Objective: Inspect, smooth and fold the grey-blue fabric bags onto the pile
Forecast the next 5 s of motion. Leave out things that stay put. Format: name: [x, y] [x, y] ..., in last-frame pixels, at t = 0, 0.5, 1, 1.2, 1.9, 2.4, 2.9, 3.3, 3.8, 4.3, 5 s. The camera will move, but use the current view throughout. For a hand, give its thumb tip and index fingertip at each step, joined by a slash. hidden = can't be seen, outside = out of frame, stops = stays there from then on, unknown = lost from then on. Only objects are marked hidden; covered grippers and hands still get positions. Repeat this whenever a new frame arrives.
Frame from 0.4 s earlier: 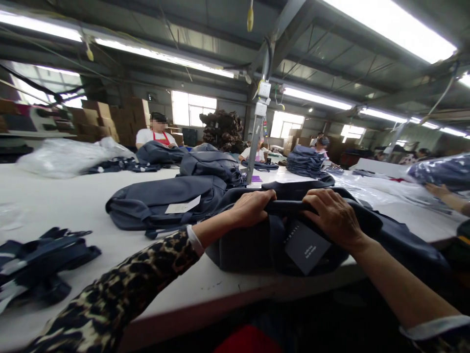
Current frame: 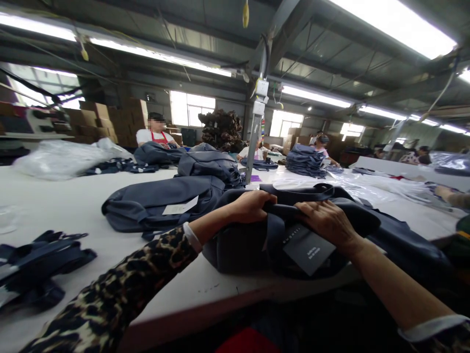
grey-blue fabric bag with clear pocket: [288, 229] [284, 230] [282, 228] [283, 231] [284, 239] [283, 240] [282, 237] [282, 242] [283, 242] [279, 243] [281, 199]
left hand: [272, 218]/[272, 213] [278, 205]/[273, 209] [282, 208]/[277, 211] [276, 188]/[280, 192] [289, 209]/[280, 213] [285, 215]/[278, 213] [276, 206]/[276, 198] [275, 209]/[282, 204] [294, 206]/[290, 205] [294, 212]/[297, 211] [273, 172]/[276, 170]
right hand: [298, 213]/[296, 208] [290, 208]/[293, 197] [290, 212]/[289, 211] [285, 212]/[287, 210] [287, 220]/[287, 219] [289, 226]/[291, 227] [288, 230]/[289, 231] [316, 223]/[319, 225] [317, 228]/[320, 226] [314, 214]/[317, 211] [297, 176]/[299, 173]

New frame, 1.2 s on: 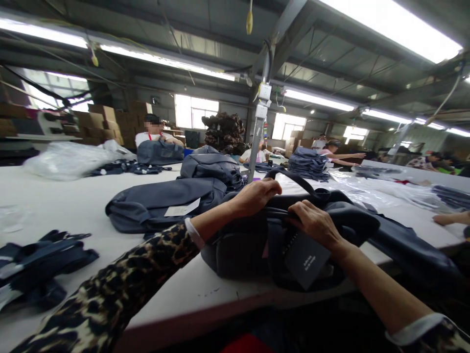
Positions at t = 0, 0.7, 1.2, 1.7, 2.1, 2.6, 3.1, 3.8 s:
grey-blue fabric bag with clear pocket: [285, 235] [285, 244] [285, 245] [283, 242] [283, 247] [284, 246] [281, 248] [283, 203]
left hand: [279, 192]/[282, 196] [291, 214]/[282, 217] [287, 219]/[279, 217] [278, 210]/[278, 202] [277, 213]/[284, 208] [296, 211]/[292, 209] [296, 216]/[299, 216] [276, 176]/[279, 174]
right hand: [287, 216]/[290, 214] [289, 225]/[289, 223] [291, 231]/[293, 232] [290, 235]/[291, 237] [318, 229]/[321, 230] [319, 233]/[322, 232] [317, 219]/[320, 216] [300, 181]/[301, 177]

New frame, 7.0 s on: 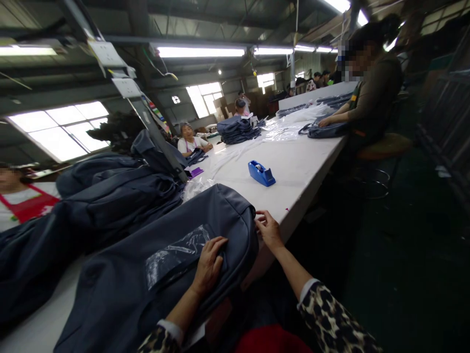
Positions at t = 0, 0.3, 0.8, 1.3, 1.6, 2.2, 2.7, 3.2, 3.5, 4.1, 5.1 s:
grey-blue fabric bag with clear pocket: [169, 270] [169, 266] [171, 265] [178, 259] [180, 257] [178, 255] [176, 256] [174, 260] [174, 261] [174, 259] [173, 271]
left hand: [219, 256]/[227, 242] [218, 256]/[227, 241] [219, 256]/[230, 239] [224, 258]/[234, 244] [223, 259]/[235, 247] [236, 235]/[238, 240] [234, 233]/[235, 239] [233, 231]/[235, 235] [234, 231]/[236, 235] [237, 233]/[242, 240] [218, 249]/[224, 249]
right hand: [254, 220]/[254, 216] [251, 213]/[253, 213] [253, 214]/[251, 214] [263, 210]/[265, 207] [266, 213]/[267, 210] [265, 210]/[267, 208] [256, 225]/[260, 236] [250, 229]/[256, 239] [242, 244]/[248, 248] [251, 244]/[250, 242] [246, 260]/[237, 254]

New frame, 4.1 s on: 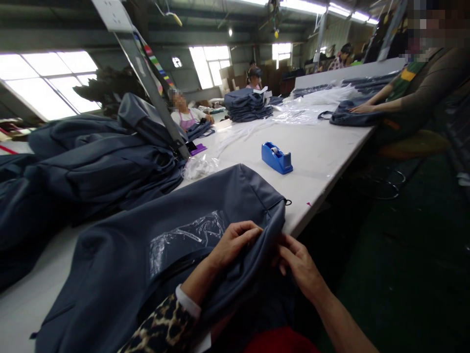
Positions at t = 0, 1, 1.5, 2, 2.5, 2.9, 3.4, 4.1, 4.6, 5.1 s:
grey-blue fabric bag with clear pocket: [176, 255] [175, 271] [176, 270] [182, 270] [179, 270] [171, 288] [180, 283] [183, 285] stops
left hand: [259, 230]/[262, 238] [235, 249]/[241, 248] [248, 269]/[254, 260] [246, 248]/[242, 248] [247, 251]/[245, 247] [242, 283]/[243, 287] [244, 310]/[251, 303] [239, 321]/[252, 300] [242, 318]/[269, 300] [236, 325]/[259, 301]
right hand: [273, 244]/[269, 240] [267, 263]/[255, 254] [262, 272]/[256, 253] [267, 255]/[267, 252] [249, 255]/[258, 255] [292, 262]/[289, 254] [299, 232]/[299, 234] [294, 280]/[280, 265] [305, 275]/[279, 271] [282, 281]/[279, 260]

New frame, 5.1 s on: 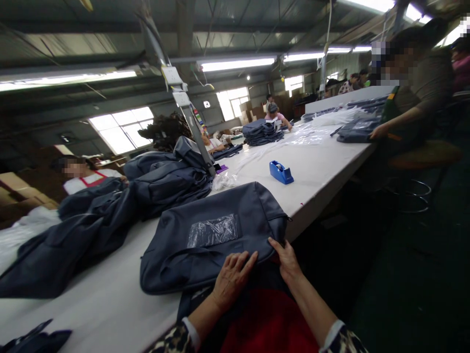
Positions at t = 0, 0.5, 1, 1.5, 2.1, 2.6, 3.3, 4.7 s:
grey-blue fabric bag with clear pocket: [214, 237] [203, 240] outside outside outside outside outside outside
left hand: [244, 268]/[257, 252] [206, 240]/[219, 231] [187, 330]/[195, 314] unknown
right hand: [269, 237]/[272, 234] [272, 237]/[278, 216] [335, 306]/[327, 285] outside [410, 319]/[397, 314] [378, 319]/[353, 276] [349, 327]/[330, 287] [299, 286]/[326, 316]

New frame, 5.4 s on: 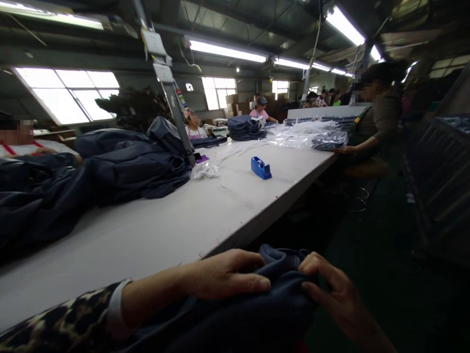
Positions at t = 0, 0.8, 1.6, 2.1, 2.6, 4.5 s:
grey-blue fabric bag with clear pocket: [235, 314] [230, 307] [228, 324] [245, 311] [244, 308] [197, 280]
left hand: [271, 291]/[271, 282] [260, 250]/[256, 258] [259, 301]/[262, 291] [240, 308]/[248, 300] [229, 313]/[238, 296] [109, 284]/[119, 284]
right hand: [301, 280]/[303, 283] [295, 324]/[280, 292] [281, 294]/[290, 295] [291, 307]/[281, 233] [286, 311]/[295, 280] unknown

